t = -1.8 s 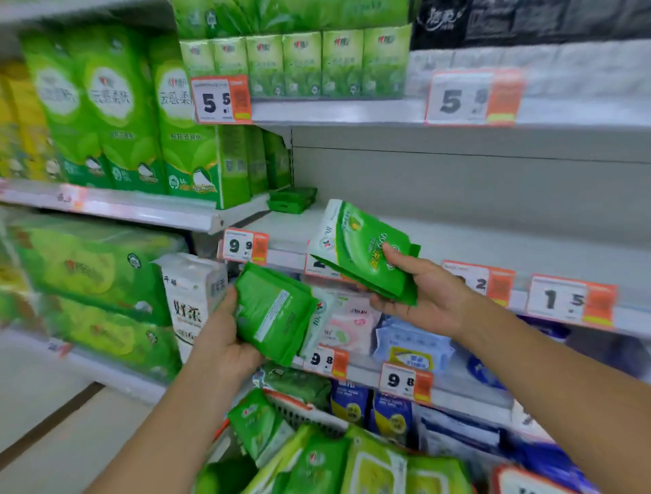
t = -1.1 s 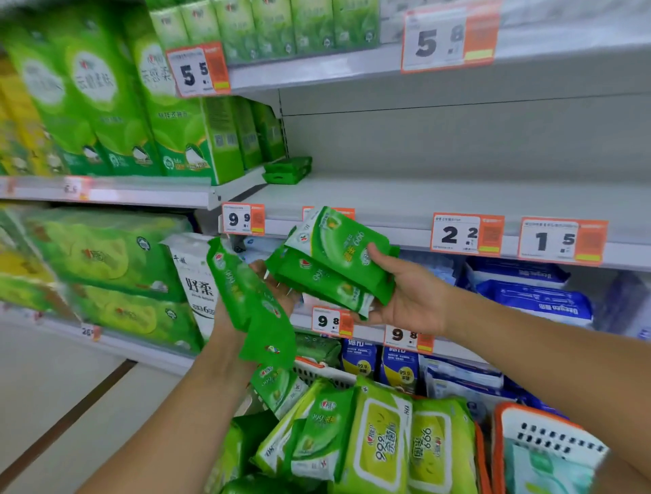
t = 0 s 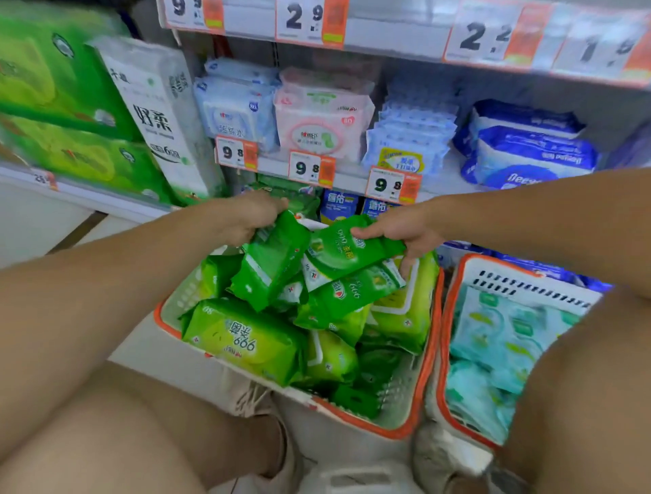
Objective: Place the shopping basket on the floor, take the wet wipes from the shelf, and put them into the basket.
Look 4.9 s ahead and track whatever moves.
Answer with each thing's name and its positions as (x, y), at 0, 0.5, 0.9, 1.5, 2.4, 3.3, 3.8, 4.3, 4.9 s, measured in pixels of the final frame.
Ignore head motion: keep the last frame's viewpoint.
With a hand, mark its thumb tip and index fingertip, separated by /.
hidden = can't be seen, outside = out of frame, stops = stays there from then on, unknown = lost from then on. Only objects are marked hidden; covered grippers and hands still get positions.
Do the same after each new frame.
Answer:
small green wet wipes pack: (271, 261) (296, 312) (272, 288) stops
bunch of small green wet wipes packs: (351, 270) (372, 353) (384, 362) stops
small green wet wipes pack: outside outside outside outside outside (338, 138) (388, 185) (241, 218) (228, 265)
small green wet wipes pack: outside outside outside outside hidden (281, 159) (271, 187) (178, 214) (190, 274)
left hand: (288, 200)/(286, 217) (344, 294)/(332, 292) (321, 201)/(318, 180) outside outside (270, 119)/(286, 119) (265, 155)/(268, 154) (193, 201)/(179, 187) (298, 221)/(292, 228)
right hand: (348, 239)/(351, 257) (364, 338)/(379, 311) (336, 205)/(334, 207) outside outside (365, 137)/(349, 133) (399, 177)/(382, 169) (286, 208)/(257, 201) (346, 221)/(342, 216)

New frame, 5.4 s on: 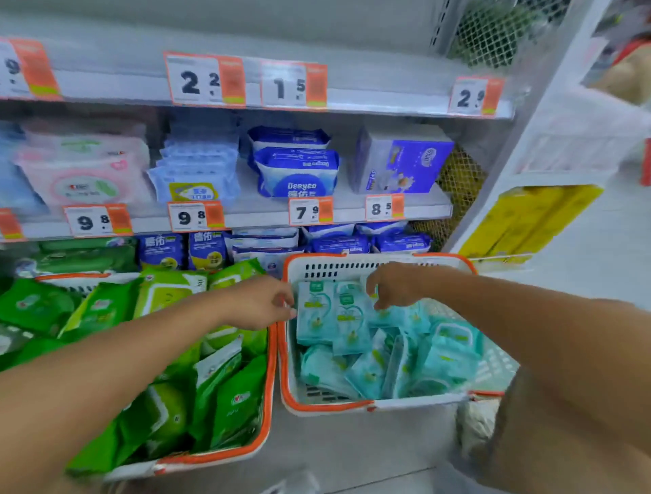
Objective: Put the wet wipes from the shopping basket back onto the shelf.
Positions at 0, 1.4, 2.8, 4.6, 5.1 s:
large teal wet wipes pack: (448, 356) (458, 348) (475, 162) (422, 24) (438, 25)
left hand: (297, 311)/(290, 309) (362, 340)/(363, 333) (462, 185)/(437, 189) (390, 106)/(382, 69) (406, 289)/(398, 254)
right hand: (376, 310)/(374, 295) (416, 364)/(397, 330) (510, 86)/(453, 110) (427, 44)/outside (435, 297)/(431, 271)

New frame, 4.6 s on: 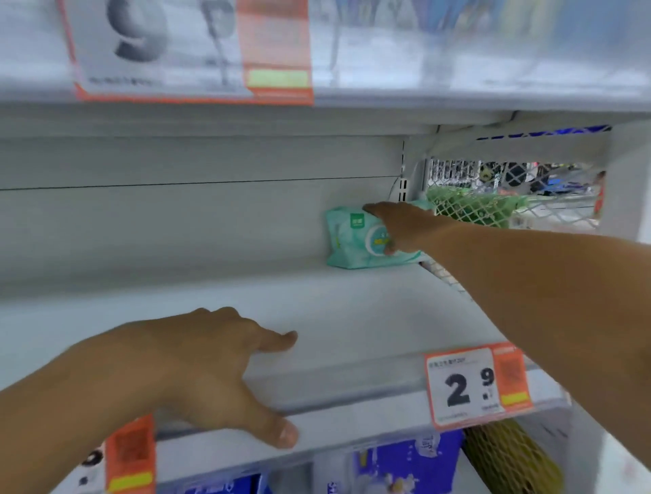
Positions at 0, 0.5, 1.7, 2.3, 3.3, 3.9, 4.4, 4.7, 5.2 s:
mini teal wet wipes pack with white lid: hidden hidden outside outside hidden hidden hidden hidden (75, 329)
bunch of slim teal wet wipes packs: outside outside outside outside outside outside outside hidden (269, 240)
left hand: (303, 445)/(304, 335) outside outside outside unknown
right hand: (387, 256)/(366, 204) outside outside outside outside outside outside unknown

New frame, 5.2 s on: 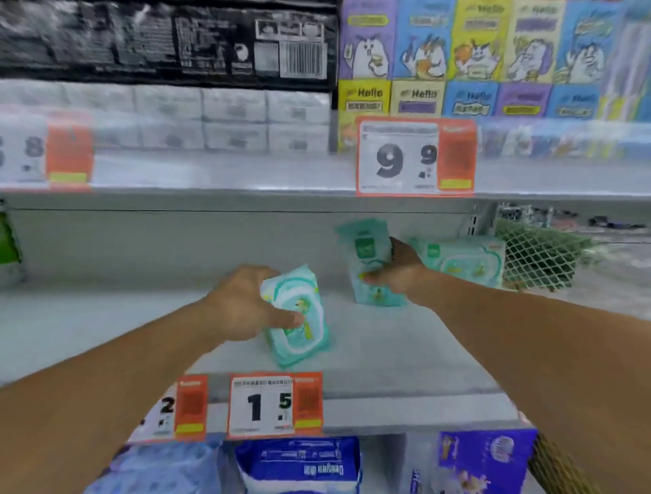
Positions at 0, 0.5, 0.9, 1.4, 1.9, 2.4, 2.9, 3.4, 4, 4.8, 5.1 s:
mini teal wet wipes pack with white lid: (295, 316) (281, 302) (285, 302) (286, 302) (295, 297) (324, 280) (333, 278) (332, 268) stops
bunch of slim teal wet wipes packs: (370, 263) (364, 250) (379, 250) (389, 247) (381, 242) (381, 248) stops
left hand: (312, 327)/(287, 303) (281, 293)/(281, 290) (281, 293)/(281, 291) (284, 294)/(287, 293) (289, 292)/(277, 289) (325, 334)/(298, 307) (322, 338)/(299, 308) (319, 334)/(300, 307) (316, 334)/(300, 307) (341, 325)/(317, 327) outside
right hand: (359, 286)/(369, 256) (355, 267)/(362, 271) (381, 259)/(380, 264) (366, 265)/(406, 255) (340, 259)/(371, 233) (326, 296)/(323, 259) (329, 292)/(306, 263) (333, 266)/(330, 250) (379, 281)/(390, 264) (409, 326)/(429, 350) outside

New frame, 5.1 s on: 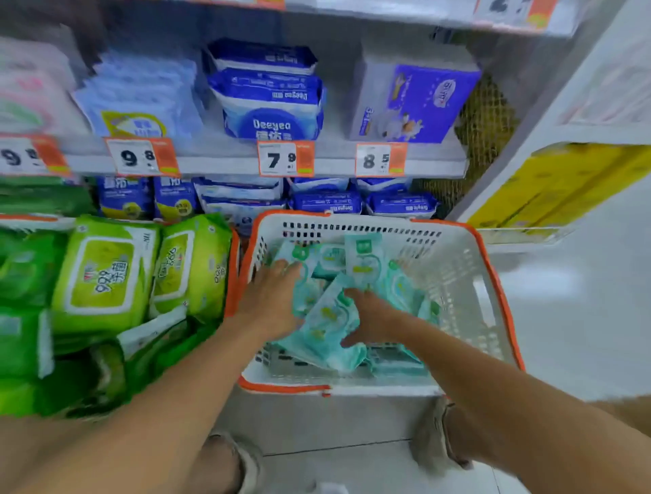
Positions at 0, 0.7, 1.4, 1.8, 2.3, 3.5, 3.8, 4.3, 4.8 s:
large teal wet wipes pack: (315, 346) (322, 345) (378, 257) outside outside hidden hidden hidden outside
large teal wet wipes pack: (399, 288) (399, 288) (399, 288) (399, 288) (399, 288) (399, 288) (397, 289) (404, 231) outside
left hand: (307, 320)/(299, 266) (299, 339)/(297, 318) (347, 209)/(342, 206) outside outside (304, 309)/(315, 250) (298, 312)/(310, 268) (384, 198)/(384, 212) outside
right hand: (340, 340)/(351, 294) (336, 367)/(342, 353) (438, 246)/(414, 257) (548, 55)/(516, 14) outside (385, 310)/(394, 256) (390, 311)/(402, 278) (412, 265)/(413, 209) (412, 39)/outside

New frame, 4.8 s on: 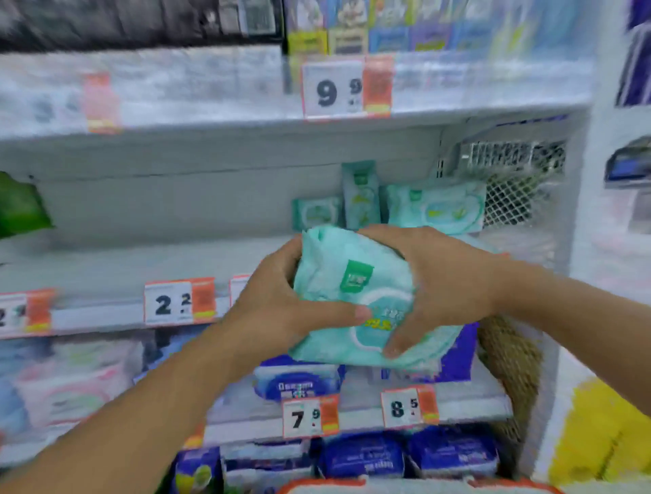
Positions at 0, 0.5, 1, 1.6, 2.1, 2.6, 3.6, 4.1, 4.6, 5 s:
large teal wet wipes pack: (371, 300) (447, 217) (436, 210) stops
slim teal wet wipes pack: outside outside outside outside outside outside (338, 205) (358, 203) stops
slim teal wet wipes pack: hidden hidden hidden hidden outside outside (377, 207) (372, 205) stops
left hand: (370, 322)/(347, 253) (364, 293)/(352, 258) (354, 295)/(349, 267) outside outside outside (311, 275)/(295, 241) (305, 279)/(303, 264) stops
right hand: (389, 356)/(351, 258) (460, 245)/(431, 184) (438, 210)/(425, 196) outside outside (372, 468)/(378, 478) (359, 194)/(352, 199) (361, 202)/(377, 170) (366, 206)/(365, 165) (363, 212)/(357, 170)

